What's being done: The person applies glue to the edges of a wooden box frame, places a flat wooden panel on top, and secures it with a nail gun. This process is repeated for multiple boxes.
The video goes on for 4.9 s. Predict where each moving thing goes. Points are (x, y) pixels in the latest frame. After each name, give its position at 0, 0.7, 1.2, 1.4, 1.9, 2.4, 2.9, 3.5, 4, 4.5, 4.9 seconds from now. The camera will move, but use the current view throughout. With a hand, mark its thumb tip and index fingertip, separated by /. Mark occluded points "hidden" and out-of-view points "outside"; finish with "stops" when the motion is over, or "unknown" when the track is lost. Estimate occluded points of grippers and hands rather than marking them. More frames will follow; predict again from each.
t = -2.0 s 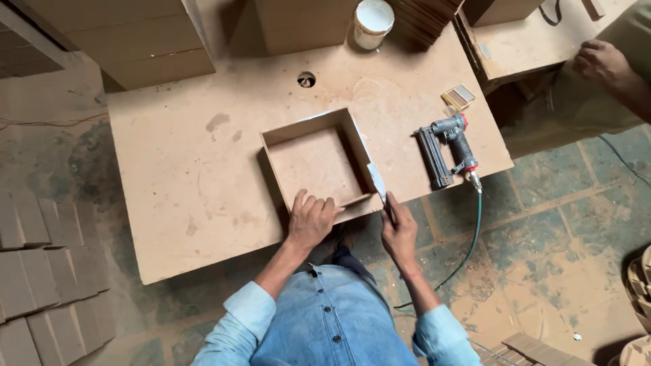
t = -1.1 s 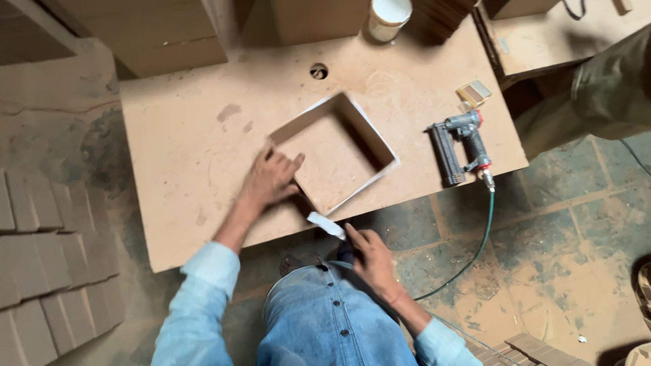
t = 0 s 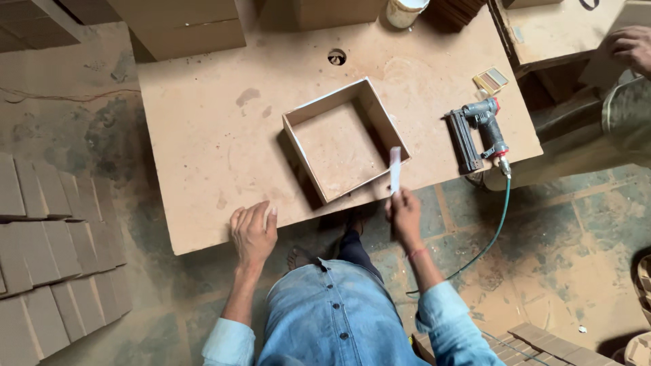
square wooden box frame: (346, 140) (346, 140) (352, 130) (355, 125) (352, 121) (352, 121) (371, 169) (374, 163) (374, 162) (376, 160) (380, 157)
glue spreader with wooden handle: (395, 183) (361, 207) (450, 33) outside outside stops
flat square wooden panel: hidden hidden outside outside outside outside (374, 105) (376, 109) (377, 106) (378, 101) (381, 98)
left hand: (273, 210)/(267, 203) (299, 198)/(294, 186) (354, 184)/(318, 148) (356, 168)/(328, 136) (343, 149)/(320, 139) (377, 131)/(369, 109) (368, 170)/(327, 131) (371, 164)/(335, 132) (372, 159)/(339, 130) (364, 158)/(343, 136) (367, 155)/(349, 133)
right hand: (395, 191)/(387, 189) (377, 230)/(370, 197) (474, 28)/(476, 11) outside outside outside (422, 122)/(417, 100) (419, 122)/(417, 95) (424, 120)/(420, 96) (438, 135)/(435, 128) (453, 136)/(444, 119)

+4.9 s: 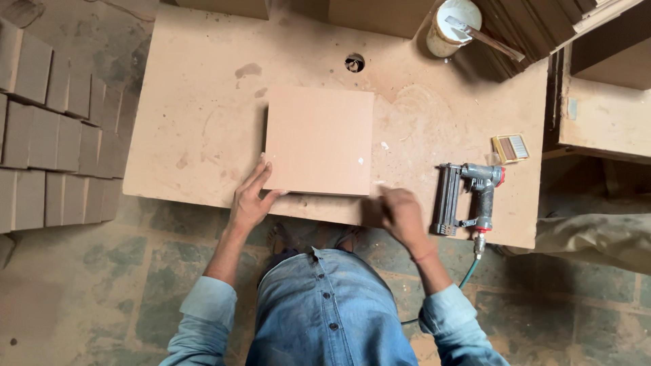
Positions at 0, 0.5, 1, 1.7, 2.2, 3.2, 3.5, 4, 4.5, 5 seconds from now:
square wooden box frame: (320, 193) (317, 194) (321, 195) (313, 194) (271, 129) (361, 149) stops
flat square wooden panel: (318, 140) (321, 141) (304, 143) stops
grey and red pneumatic nail gun: (468, 195) (469, 196) (385, 227) (345, 230) (309, 226) (304, 230) (385, 244) (434, 201) (440, 189) (441, 185)
small yellow box of nails: (510, 148) (510, 148) (510, 148) (510, 148) (510, 148) (510, 148) (510, 148) (510, 148) (495, 151) (496, 151)
left hand: (282, 192)/(270, 163) (283, 193)/(270, 165) (264, 194)/(251, 167) (257, 196)/(246, 169) (247, 196)/(239, 169) (223, 212)/(230, 197) (333, 257)/(333, 266) (389, 242)/(382, 235) (395, 239)/(386, 233) (392, 233)/(381, 227)
right hand: (386, 208)/(383, 187) (470, 204)/(483, 202) (363, 240)/(370, 241) (314, 248)/(326, 243) (275, 244)/(289, 240) (278, 244)/(290, 246) (384, 256)/(381, 240) (472, 201)/(473, 205) (512, 167)/(514, 135) (515, 170)/(517, 127)

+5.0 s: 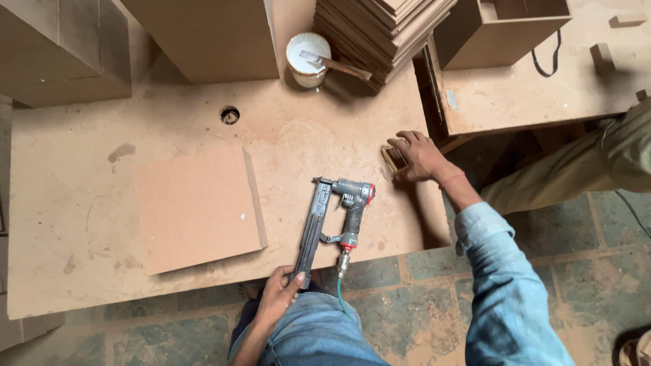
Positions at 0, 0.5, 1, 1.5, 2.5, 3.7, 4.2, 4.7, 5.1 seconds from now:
small yellow box of nails: (395, 159) (387, 165) (359, 195) (357, 201) (366, 202) (359, 208) (368, 183) (385, 144) (382, 148)
orange nail strip: hidden hidden hidden hidden hidden hidden (395, 209) (402, 193) (403, 201)
left hand: (301, 276)/(296, 270) (318, 253)/(313, 234) (365, 210)/(358, 173) (361, 201)/(357, 175) (367, 207)/(364, 179) (354, 211)/(349, 191) (372, 179)/(366, 162) (392, 131)/(391, 115) (315, 238)/(310, 230)
right hand: (399, 180)/(386, 140) (373, 177)/(391, 151) (378, 184)/(376, 195) (383, 198)/(368, 195) (391, 193)/(377, 189) (381, 198)/(369, 200) (401, 201)/(395, 200) (405, 191)/(402, 178) (414, 197)/(413, 186)

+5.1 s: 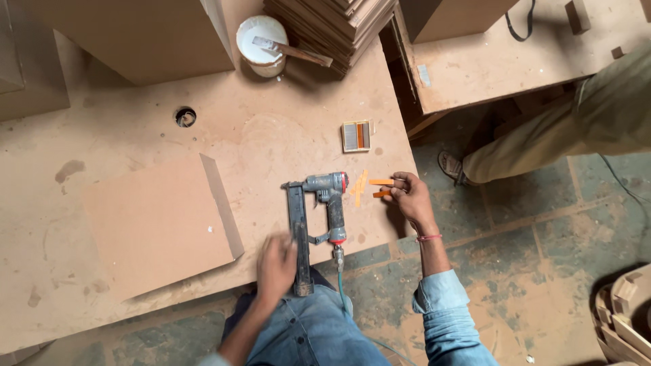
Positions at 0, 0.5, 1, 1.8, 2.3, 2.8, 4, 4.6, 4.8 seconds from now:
square wooden box frame: (222, 206) (222, 206) (222, 206) (222, 206) (222, 206) (222, 206) (222, 206) (222, 206) (115, 229)
grey and red pneumatic nail gun: (316, 210) (314, 218) (302, 233) (293, 238) (293, 238) (296, 233) (303, 217) (285, 272) (215, 318)
orange nail strip: (382, 193) (347, 237) (304, 306) (283, 208) (283, 218) (280, 214) hidden hidden hidden
left hand: (294, 244)/(288, 236) (308, 287)/(308, 285) (292, 301)/(290, 301) (289, 301)/(289, 297) (288, 299)/(287, 296) (285, 296)/(282, 287) (293, 239)/(279, 231) (198, 328)/(201, 314) (99, 325)/(76, 306)
right hand: (393, 187)/(392, 176) (361, 241)/(359, 237) (328, 301)/(319, 305) (284, 201)/(289, 195) (300, 231)/(282, 211) (300, 224)/(287, 203) (312, 217)/(303, 173) (282, 270)/(288, 273) (201, 330)/(214, 335)

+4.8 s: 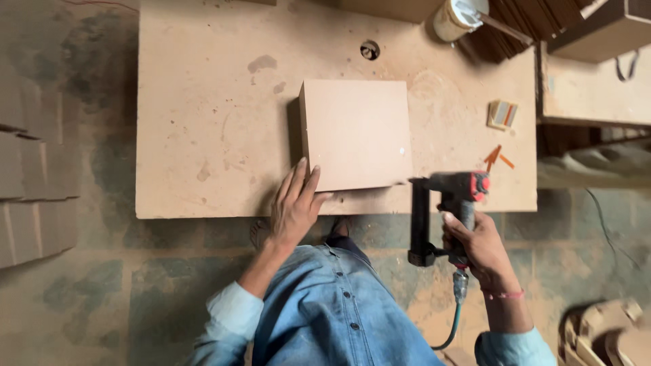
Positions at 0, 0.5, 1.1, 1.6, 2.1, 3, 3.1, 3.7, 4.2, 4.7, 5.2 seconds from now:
square wooden box frame: (304, 127) (305, 129) (305, 128) (305, 126) (304, 127) (291, 145) (291, 149) (291, 145) (293, 140) (292, 134) (293, 133)
flat square wooden panel: (358, 134) (358, 135) (360, 134) (360, 132) (358, 136) (333, 117) (332, 120) (334, 120) (336, 119) (345, 116) (348, 115)
grey and red pneumatic nail gun: (448, 211) (390, 217) (367, 219) (342, 219) (378, 216) (486, 176) (492, 165) (474, 131) (472, 133) (445, 159) (413, 189)
left hand: (326, 197)/(318, 173) (321, 192)/(311, 175) (300, 189)/(310, 176) (293, 189)/(308, 176) (310, 198)/(308, 180) (395, 70)/(358, 51) (389, 67)/(357, 52) (387, 65)/(353, 49) (388, 62)/(354, 47) (370, 131)/(348, 103) (367, 133)/(346, 105)
right hand: (445, 216)/(447, 225) (382, 221)/(391, 233) (362, 225)/(371, 233) (333, 228)/(348, 234) (371, 222)/(379, 229) (478, 185)/(479, 178) (482, 174)/(485, 170) (474, 143)/(477, 141) (471, 145)/(474, 143) (446, 172)/(452, 168) (417, 205)/(418, 196)

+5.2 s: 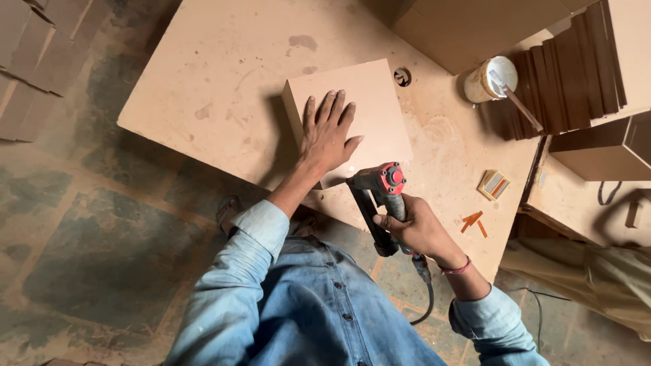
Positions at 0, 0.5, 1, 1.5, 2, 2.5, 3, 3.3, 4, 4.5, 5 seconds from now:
square wooden box frame: (292, 114) (292, 112) (263, 135) (337, 211) (313, 175) (315, 175) (316, 174) (312, 172) (335, 212) (324, 209) (314, 202)
flat square wooden panel: (350, 122) (349, 122) (303, 95) (359, 155) (359, 154) (362, 152) (364, 151) (365, 155) (363, 159) (360, 163) (356, 161)
grey and red pneumatic nail gun: (380, 202) (406, 214) (444, 239) (474, 239) (469, 191) (457, 203) (443, 214) (417, 233) (422, 253) (378, 277) (366, 276)
left hand: (360, 138)/(351, 104) (350, 189)/(308, 139) (285, 55)/(281, 32) (405, 162)/(416, 135) (404, 188)/(407, 161) (390, 203)/(397, 177) (378, 215)/(386, 192) (362, 232)/(364, 202) (321, 188)/(318, 149) (302, 187)/(303, 167) (294, 182)/(298, 165)
right hand: (377, 219)/(382, 212) (400, 225)/(410, 228) (435, 244)/(441, 252) (467, 246)/(469, 248) (465, 201)/(470, 200) (455, 216)/(456, 209) (442, 228)/(447, 224) (420, 250)/(431, 245) (416, 266)/(424, 269) (368, 281)/(376, 296) (352, 274)/(357, 286)

